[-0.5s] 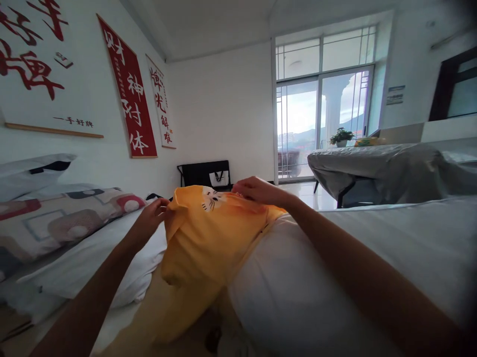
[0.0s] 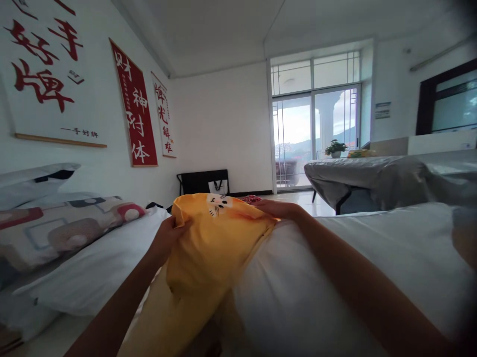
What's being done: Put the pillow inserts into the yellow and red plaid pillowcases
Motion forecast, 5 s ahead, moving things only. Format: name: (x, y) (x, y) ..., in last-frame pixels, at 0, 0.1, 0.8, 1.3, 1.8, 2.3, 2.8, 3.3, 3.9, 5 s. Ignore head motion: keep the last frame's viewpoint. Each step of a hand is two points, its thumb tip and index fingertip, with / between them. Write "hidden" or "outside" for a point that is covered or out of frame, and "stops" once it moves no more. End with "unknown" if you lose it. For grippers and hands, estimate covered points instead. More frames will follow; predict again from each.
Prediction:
yellow rabbit-print pillowcase: (212, 244) (213, 243) (214, 237) (194, 242) (191, 239) (199, 240) (200, 242) (208, 240) (213, 249) (214, 284)
white pillow insert: (347, 276) (347, 276) (347, 276) (308, 273) (301, 277) (308, 279) (313, 290) (315, 280) (313, 267) (299, 267)
left hand: (194, 220)/(191, 221) (193, 217)/(189, 215) (182, 196)/(179, 197) (175, 214)/(175, 214) (239, 236)/(244, 222) (254, 225)/(254, 225) (256, 233)/(256, 228) (264, 234)/(264, 233) (246, 290)/(250, 291) (264, 274)/(252, 275)

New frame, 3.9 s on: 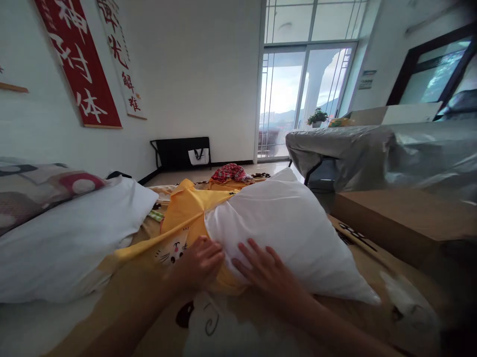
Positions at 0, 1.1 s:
yellow rabbit-print pillowcase: (183, 220) (182, 255)
white pillow insert: (287, 233) (273, 235)
left hand: (217, 257)/(222, 256) (236, 241)/(224, 243)

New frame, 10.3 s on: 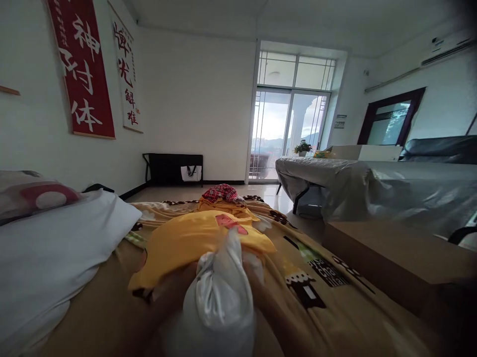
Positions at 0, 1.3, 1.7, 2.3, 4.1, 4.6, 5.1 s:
yellow rabbit-print pillowcase: hidden (202, 240) (202, 237) (195, 239) (208, 226) (212, 232) (214, 229)
white pillow insert: hidden (222, 322) (220, 298) (219, 321) (218, 286) (225, 287) (232, 288)

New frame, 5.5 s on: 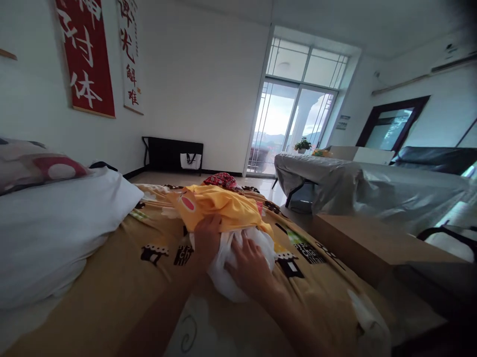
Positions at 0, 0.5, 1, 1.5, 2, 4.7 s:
yellow rabbit-print pillowcase: (224, 207) (214, 215) (212, 215) (204, 218) (202, 199) (276, 149)
white pillow insert: (238, 260) (243, 250) (240, 257) (218, 271) (197, 287) (274, 228)
left hand: (214, 225)/(219, 223) (223, 245)/(224, 247) (214, 244)/(217, 243) (185, 267)/(188, 264) (213, 222)/(218, 208) (192, 152)/(207, 139)
right hand: (228, 264)/(230, 242) (223, 241)/(220, 236) (214, 259)/(213, 240) (228, 259)/(230, 235) (184, 290)/(178, 288) unknown

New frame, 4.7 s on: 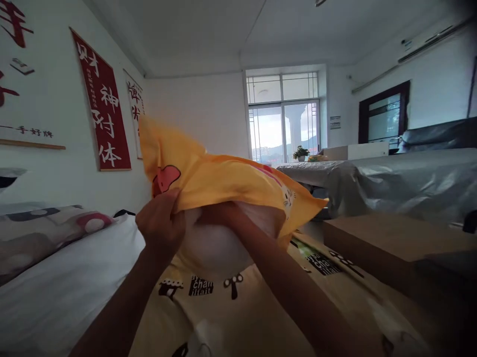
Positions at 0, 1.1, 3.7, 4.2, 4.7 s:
yellow rabbit-print pillowcase: (224, 186) (216, 255) (219, 249) (213, 217) (212, 247)
white pillow insert: (231, 238) (210, 220) (202, 296) (197, 286) (194, 299)

